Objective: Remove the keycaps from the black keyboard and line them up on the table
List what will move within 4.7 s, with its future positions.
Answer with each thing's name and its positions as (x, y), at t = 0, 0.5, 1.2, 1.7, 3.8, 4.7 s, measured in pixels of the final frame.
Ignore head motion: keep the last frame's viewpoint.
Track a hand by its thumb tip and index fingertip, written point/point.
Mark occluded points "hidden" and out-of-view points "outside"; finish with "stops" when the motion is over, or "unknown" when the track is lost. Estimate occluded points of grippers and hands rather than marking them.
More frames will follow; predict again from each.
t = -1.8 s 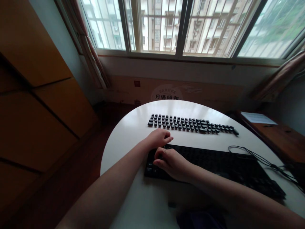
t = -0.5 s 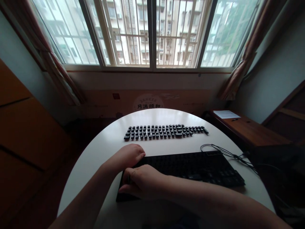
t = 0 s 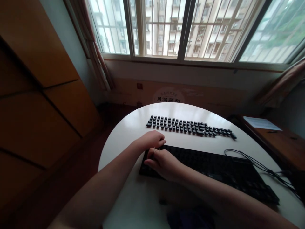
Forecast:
wire keycap puller: (153, 155) (152, 163) (156, 158) (162, 150) hidden (166, 143)
left hand: (165, 142)/(160, 145) (166, 142)/(160, 145) (165, 142)/(160, 145) (166, 142)/(159, 145) (146, 131)/(144, 129) (148, 129)/(149, 129)
right hand: (145, 163)/(149, 164) (143, 170)/(149, 168) (148, 162)/(151, 163) (157, 150)/(158, 152) unknown

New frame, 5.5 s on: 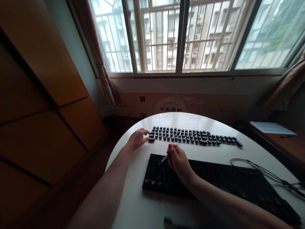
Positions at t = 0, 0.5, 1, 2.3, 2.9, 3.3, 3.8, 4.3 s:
wire keycap puller: (169, 154) (171, 152) (166, 163) (161, 170) (169, 160) (173, 152) stops
left hand: (149, 137)/(150, 135) (150, 134)/(151, 135) (165, 156)/(161, 156) (174, 156)/(169, 157) (172, 157)/(168, 158) (168, 150)/(166, 152) (162, 158)/(163, 156) (158, 158)/(160, 156)
right hand: (170, 144)/(169, 153) (173, 143)/(171, 151) (160, 158)/(163, 166) (153, 178)/(161, 180) (164, 157)/(166, 165) (173, 143)/(172, 151) stops

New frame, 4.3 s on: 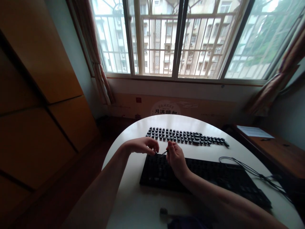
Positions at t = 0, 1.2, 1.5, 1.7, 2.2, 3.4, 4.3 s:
wire keycap puller: (168, 151) (191, 161) (192, 164) (192, 165) (192, 166) (182, 169) (172, 163)
small black keycap: (157, 153) (155, 140) (155, 139) (155, 140) (154, 139) hidden (155, 140)
left hand: (155, 155)/(157, 154) (155, 141)/(158, 139) (154, 141)/(157, 140) (153, 141)/(156, 140) (153, 141)/(155, 139) (169, 149)/(169, 148) (176, 158)/(174, 159)
right hand: (170, 142)/(168, 149) (189, 159)/(191, 166) (189, 162)/(191, 169) (189, 163)/(191, 170) (190, 164)/(191, 171) (181, 168)/(179, 169) (171, 161)/(170, 168)

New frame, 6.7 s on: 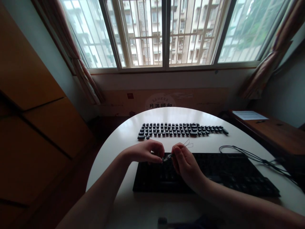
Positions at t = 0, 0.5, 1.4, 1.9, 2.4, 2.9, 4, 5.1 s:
wire keycap puller: (174, 153) (175, 152) (173, 152) (171, 154) (170, 157) (170, 158) (169, 161) (169, 169)
small black keycap: (162, 160) (154, 146) (148, 132) (150, 128) (153, 136) stops
left hand: (163, 162)/(163, 159) (156, 149)/(157, 144) (150, 135)/(150, 133) (150, 130)/(153, 129) (151, 137)/(155, 135) (151, 138)/(153, 137) (171, 146)/(170, 150) (172, 152)/(170, 154)
right hand: (175, 148)/(174, 156) (177, 146)/(174, 155) (173, 148)/(172, 156) (171, 149)/(170, 157) (170, 151)/(169, 160) (170, 153)/(170, 162) (170, 155)/(169, 164) (163, 172)/(166, 177)

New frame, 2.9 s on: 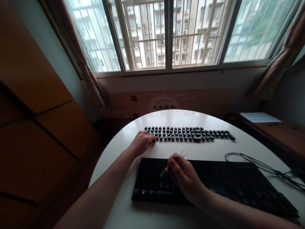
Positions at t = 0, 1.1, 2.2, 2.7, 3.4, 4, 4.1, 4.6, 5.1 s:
wire keycap puller: (171, 167) (170, 170) (169, 179) (173, 167) (192, 157) (191, 165) (191, 165) (198, 155) (202, 156)
small black keycap: hidden hidden hidden (163, 177) (179, 162) (182, 168) (180, 166) (164, 144) (154, 128)
left hand: (152, 143)/(155, 142) (172, 153)/(171, 156) (174, 159)/(172, 161) (173, 154)/(172, 159) (177, 163)/(181, 162) (177, 171)/(180, 169) (176, 170)/(179, 167) (162, 149)/(167, 142) (154, 130)/(155, 127)
right hand: (170, 162)/(170, 170) (170, 164)/(169, 173) (163, 182)/(166, 187) (174, 163)/(173, 170) (193, 155)/(190, 160) (189, 164)/(187, 168) (188, 165)/(187, 168) (195, 156)/(194, 160) (199, 154)/(198, 160)

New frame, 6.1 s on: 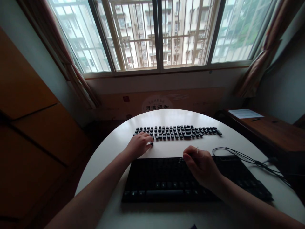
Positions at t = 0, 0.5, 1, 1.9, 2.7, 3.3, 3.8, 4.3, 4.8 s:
wire keycap puller: (187, 156) (188, 157) (187, 158) (186, 157) (169, 173) (170, 182) (183, 158) (183, 159) (187, 156)
small black keycap: hidden hidden hidden hidden hidden hidden (170, 168) (175, 163) (154, 142)
left hand: (150, 145)/(152, 144) (149, 144)/(151, 143) (149, 143)/(150, 142) (144, 132)/(143, 134) (172, 157)/(170, 160) (171, 157)/(170, 160) (172, 154)/(174, 157) (175, 167)/(175, 164) (154, 144)/(155, 143)
right hand: (183, 156)/(185, 162) (183, 156)/(185, 163) (183, 157)/(185, 163) (183, 157)/(185, 163) (165, 174)/(167, 181) (163, 186)/(166, 191) (183, 156)/(181, 162) (180, 160)/(180, 164) (184, 155)/(186, 160)

